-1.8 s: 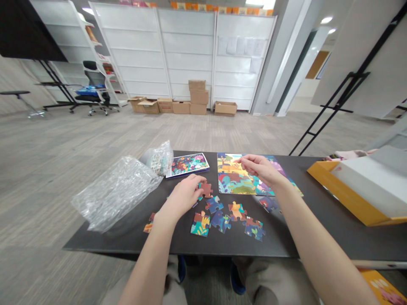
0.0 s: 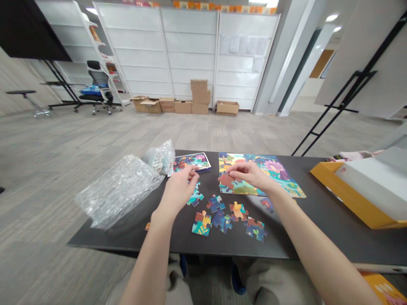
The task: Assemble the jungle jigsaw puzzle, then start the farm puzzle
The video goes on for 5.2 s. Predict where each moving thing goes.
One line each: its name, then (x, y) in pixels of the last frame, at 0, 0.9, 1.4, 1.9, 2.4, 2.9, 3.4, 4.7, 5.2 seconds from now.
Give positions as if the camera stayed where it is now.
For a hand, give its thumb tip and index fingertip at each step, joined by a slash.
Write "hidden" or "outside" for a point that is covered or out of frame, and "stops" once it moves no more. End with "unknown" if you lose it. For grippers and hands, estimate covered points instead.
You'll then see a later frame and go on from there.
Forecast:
reddish-brown puzzle piece: (227, 180) (212, 187) stops
blue, orange and brown puzzle piece: (148, 226) (148, 226) (148, 226) (160, 220) (162, 219) (173, 221) (178, 217) (186, 218) (186, 218)
left hand: (197, 176)/(199, 171) (186, 182)/(193, 174) (167, 182)/(168, 178) (160, 225)/(159, 211) (159, 227)/(159, 213) (175, 226)/(172, 213) (183, 217)/(179, 206) (182, 206)/(179, 213) (214, 193)/(208, 185)
right hand: (229, 174)/(227, 174) (218, 184)/(215, 184) (218, 184)/(214, 183) (223, 178)/(221, 178) (229, 170)/(227, 172) (232, 166)/(232, 168) (249, 152)/(248, 155) (256, 158)/(256, 161) (254, 159)/(253, 164)

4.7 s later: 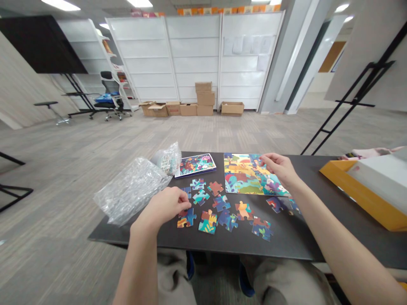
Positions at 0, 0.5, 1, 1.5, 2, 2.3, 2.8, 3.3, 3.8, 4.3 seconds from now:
reddish-brown puzzle piece: (216, 188) (217, 188) (216, 188) (222, 183) (238, 180) (240, 178) (241, 176) (240, 175) (249, 162) (238, 168)
left hand: (188, 205)/(185, 212) (219, 193)/(213, 185) (216, 195)/(215, 185) (220, 186)/(221, 176) (236, 184)/(236, 178) (236, 182)/(236, 177) (238, 181)/(234, 177) (236, 180)/(234, 178) (234, 184)/(235, 182) (237, 192)/(237, 189)
right hand: (260, 158)/(260, 160) (258, 159)/(258, 164) (256, 160)/(256, 165) (250, 166)/(250, 171) (242, 178)/(240, 175) (245, 173)/(241, 173) (245, 171)/(241, 170) (243, 170)/(241, 170) (249, 163)/(249, 159) (239, 167)/(239, 165)

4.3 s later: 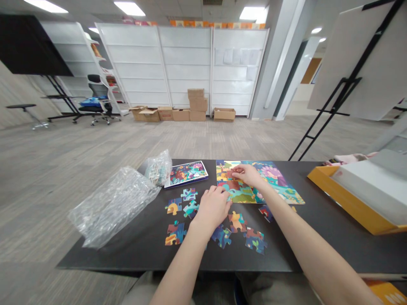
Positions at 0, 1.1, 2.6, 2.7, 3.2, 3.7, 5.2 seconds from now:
orange-yellow puzzle piece: (237, 222) (237, 222) (237, 222) (237, 222) (237, 222) (237, 222) (237, 209)
left hand: (231, 202)/(231, 199) (231, 202)/(229, 198) (231, 203)/(229, 198) (231, 203)/(229, 198) (229, 202)/(229, 197) (205, 202)/(207, 201) (234, 221)/(233, 210)
right hand: (233, 174)/(232, 172) (234, 172)/(237, 172) (232, 177)/(230, 178) (232, 178)/(230, 178) (233, 181)/(229, 183) (233, 182)/(229, 184) (234, 174)/(232, 173)

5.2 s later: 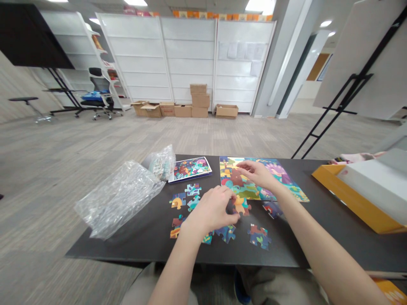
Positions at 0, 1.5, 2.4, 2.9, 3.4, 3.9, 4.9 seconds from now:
orange-yellow puzzle piece: (241, 205) (248, 177) stops
left hand: (238, 216)/(237, 206) (232, 208)/(229, 195) (233, 209)/(229, 196) (232, 208)/(230, 196) (232, 207)/(230, 197) (232, 207)/(230, 197) (262, 254)/(258, 226)
right hand: (238, 170)/(236, 170) (250, 177)/(252, 174) (250, 180)/(249, 182) (251, 180)/(250, 179) (250, 182)/(249, 181) (249, 184)/(249, 181) (249, 176)/(250, 177)

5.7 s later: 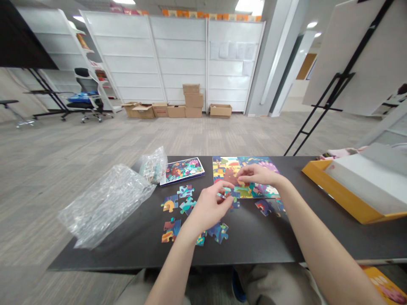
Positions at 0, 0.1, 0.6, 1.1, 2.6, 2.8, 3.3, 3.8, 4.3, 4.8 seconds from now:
navy and brown puzzle piece with green sprout: (231, 200) (231, 194) (224, 185) (234, 160) (228, 165) stops
light blue patterned puzzle piece: (185, 191) (185, 191) (185, 191) (185, 191) (185, 191) (185, 191) (185, 191) (185, 191) (188, 191) (219, 192)
left hand: (232, 199)/(234, 190) (229, 192)/(226, 188) (221, 183)/(217, 188) (222, 193)/(222, 187) (226, 204)/(224, 196) (226, 204)/(224, 196) (227, 203)/(224, 194) (183, 195)/(189, 186) (184, 195)/(188, 184) (219, 191)/(221, 181)
right hand: (238, 180)/(238, 182) (238, 187)/(234, 187) (230, 183)/(227, 180) (237, 158)/(236, 158) (227, 168)/(226, 165) (227, 168)/(226, 165) (227, 166)/(226, 165) (230, 159)/(230, 162) (237, 167)/(236, 170) (222, 187)/(220, 184)

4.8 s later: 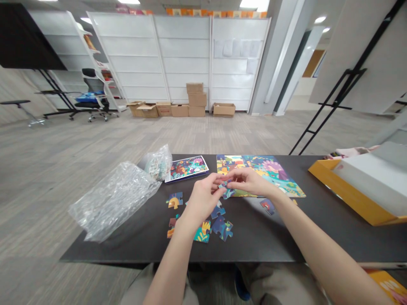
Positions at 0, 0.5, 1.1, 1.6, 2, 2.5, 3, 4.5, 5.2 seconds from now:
light blue patterned puzzle piece: (225, 190) (237, 191) (234, 190) (235, 189) (236, 189) (236, 189) (234, 189) hidden hidden
dark blue and teal puzzle piece: (218, 211) hidden hidden hidden hidden hidden hidden (226, 192) (232, 193)
left hand: (223, 189)/(226, 179) (222, 197)/(225, 195) (225, 198)/(225, 196) (231, 200)/(231, 195) (233, 202)/(233, 194) (234, 203)/(233, 194) (231, 199)/(232, 194) (221, 199)/(223, 190) (226, 192)/(231, 186)
right hand: (227, 185)/(224, 182) (238, 189)/(239, 186) (237, 188)/(240, 186) (237, 187)/(241, 186) (238, 188)/(240, 188) (238, 187)/(238, 188) (238, 193)/(238, 189) (234, 195)/(231, 188) (232, 189)/(233, 188)

